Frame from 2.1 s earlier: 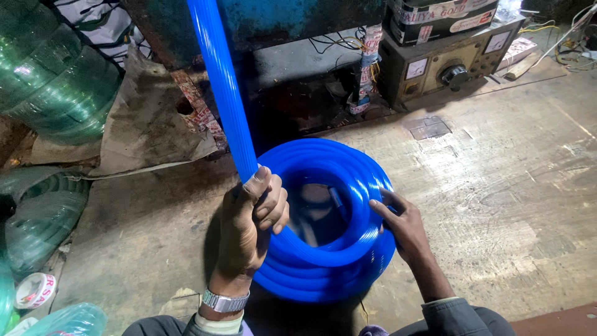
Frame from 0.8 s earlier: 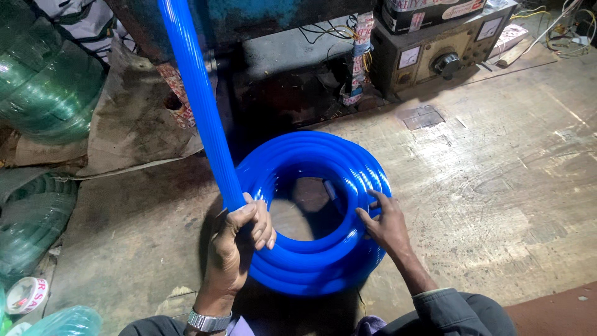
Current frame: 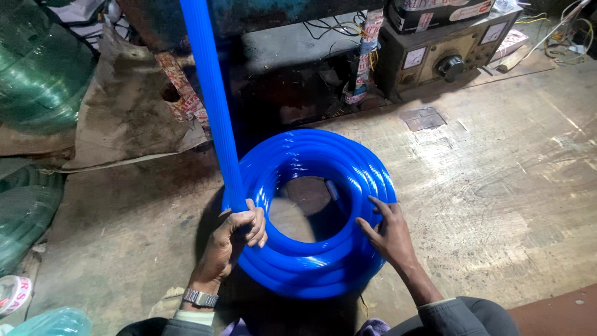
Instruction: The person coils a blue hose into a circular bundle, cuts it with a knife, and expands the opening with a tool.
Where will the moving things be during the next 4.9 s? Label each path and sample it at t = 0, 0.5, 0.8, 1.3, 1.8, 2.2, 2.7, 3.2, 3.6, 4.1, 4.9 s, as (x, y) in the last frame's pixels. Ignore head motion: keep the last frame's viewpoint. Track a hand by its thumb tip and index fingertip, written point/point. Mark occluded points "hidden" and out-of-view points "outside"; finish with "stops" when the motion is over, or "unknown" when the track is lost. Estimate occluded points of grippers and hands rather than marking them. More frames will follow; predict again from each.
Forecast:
blue hose: (306, 154) (302, 151) (300, 151) (300, 152) (300, 153) (297, 155) (293, 155) (294, 155) (294, 154) (291, 154) (267, 154)
left hand: (256, 212)/(247, 233) (246, 210)/(258, 230) (249, 212)/(260, 233) (248, 208)/(261, 229) (246, 207)/(253, 199) (236, 199)/(237, 197) (243, 197)/(236, 204) (246, 195)/(241, 202) (252, 198)/(238, 184) (250, 196)/(241, 184) (249, 194)/(244, 185)
right hand: (358, 221)/(370, 196) (350, 231)/(368, 203) (352, 232)/(367, 205) (350, 236)/(369, 207) (319, 264)/(319, 255) (320, 264)/(318, 256) (314, 266)/(312, 253) (312, 266)/(301, 252) (312, 264)/(300, 252) (288, 207)/(283, 196) (226, 9)/(236, 12)

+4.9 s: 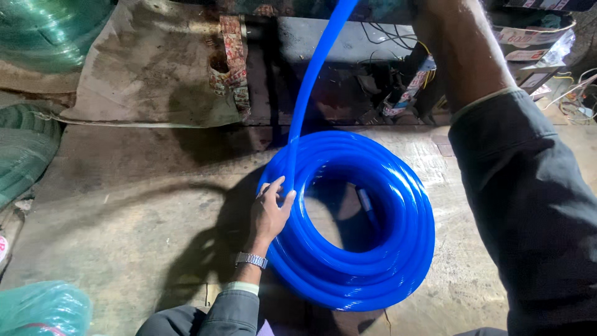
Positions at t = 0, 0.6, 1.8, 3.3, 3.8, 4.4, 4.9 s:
blue hose: (340, 156) (340, 157) (345, 158) (350, 157) stops
left hand: (293, 191)/(284, 179) (291, 192)/(293, 181) stops
right hand: outside (437, 20)/(455, 1) (449, 100)/(475, 88) (442, 144)/(458, 133) (442, 151)/(459, 142) (438, 168)/(452, 159) (432, 179)/(448, 171)

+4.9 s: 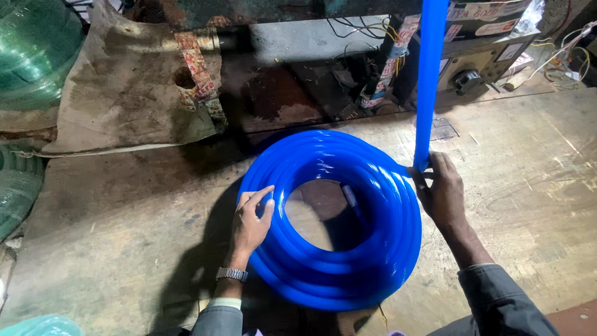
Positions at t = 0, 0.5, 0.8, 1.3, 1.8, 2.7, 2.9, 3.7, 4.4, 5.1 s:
blue hose: (326, 156) (327, 156) (331, 155) (337, 155) (343, 155) (379, 167) (381, 164) (351, 163) (331, 170) (325, 170)
left hand: (271, 202)/(273, 188) (269, 202)/(270, 190) (266, 203)/(267, 193) (291, 171)/(292, 163) (395, 95)/(371, 58) (416, 170)/(409, 140) (403, 173)/(408, 148) (358, 208)/(383, 206) (326, 249)/(353, 255) (347, 260)/(353, 287)
right hand: (407, 168)/(421, 157) (407, 179)/(422, 167) (406, 189)/(420, 178) (398, 203)/(414, 192) (395, 210)/(404, 197) (406, 223)/(401, 196) (405, 221)/(399, 197) (415, 219)/(403, 201) (401, 243)/(401, 217) (400, 235)/(400, 217)

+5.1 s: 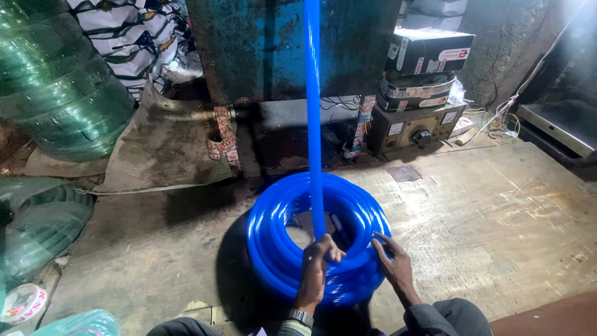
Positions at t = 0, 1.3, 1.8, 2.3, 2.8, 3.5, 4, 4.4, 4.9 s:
left hand: (329, 236)/(334, 256) (318, 255)/(328, 265) (316, 259)/(327, 271) (289, 224)/(279, 216) (275, 242)/(280, 242) (274, 236)/(281, 239) (272, 234)/(270, 234) (271, 237)/(270, 240) (273, 240)/(254, 227)
right hand: (374, 242)/(375, 233) (364, 253)/(377, 233) (363, 259)/(376, 236) (362, 262)/(373, 237) (361, 263)/(374, 238) (359, 263)/(371, 236) (337, 283)/(341, 266) (333, 285)/(335, 273) (330, 287)/(325, 272)

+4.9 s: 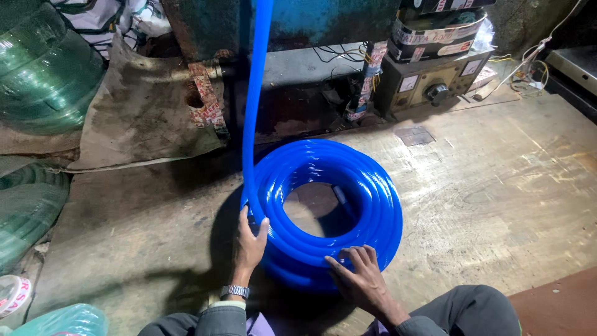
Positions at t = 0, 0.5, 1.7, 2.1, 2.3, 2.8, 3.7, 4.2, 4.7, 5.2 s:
blue hose: (318, 161) (319, 161) (309, 159) (305, 156) (301, 155) (297, 153) (306, 157) stops
left hand: (266, 220)/(246, 205) (266, 211)/(242, 195) (265, 207)/(252, 194) (260, 204)/(253, 194) (260, 204)/(251, 195) (261, 203)/(261, 194) stops
right hand: (332, 271)/(326, 256) (328, 272)/(324, 254) (319, 241)/(321, 238) (309, 186)/(311, 178) (286, 115)/(289, 109) (276, 43)/(281, 36) (339, 84)/(349, 71) (363, 96)/(373, 91) (370, 105)/(382, 101) (369, 114)/(378, 103)

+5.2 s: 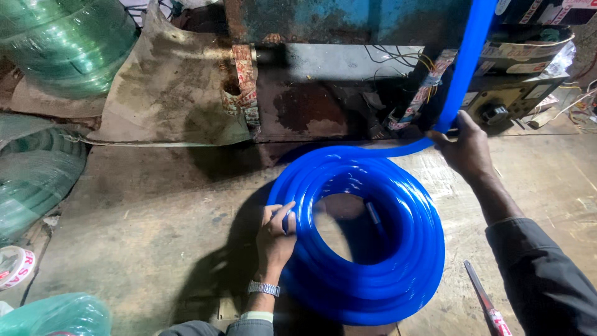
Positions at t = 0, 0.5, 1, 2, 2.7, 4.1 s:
blue hose: (352, 172) (353, 171) (353, 171) (354, 171) (365, 175) (375, 182)
left hand: (292, 212)/(294, 203) (293, 215)/(294, 201) (291, 213)/(292, 202) (292, 214)/(292, 202) (296, 224)/(291, 209) (314, 251)/(301, 227)
right hand: (430, 132)/(444, 121) (413, 131)/(431, 120) (420, 138)/(436, 129) (429, 159)/(443, 147) (445, 149)/(454, 147) (446, 228)/(458, 215)

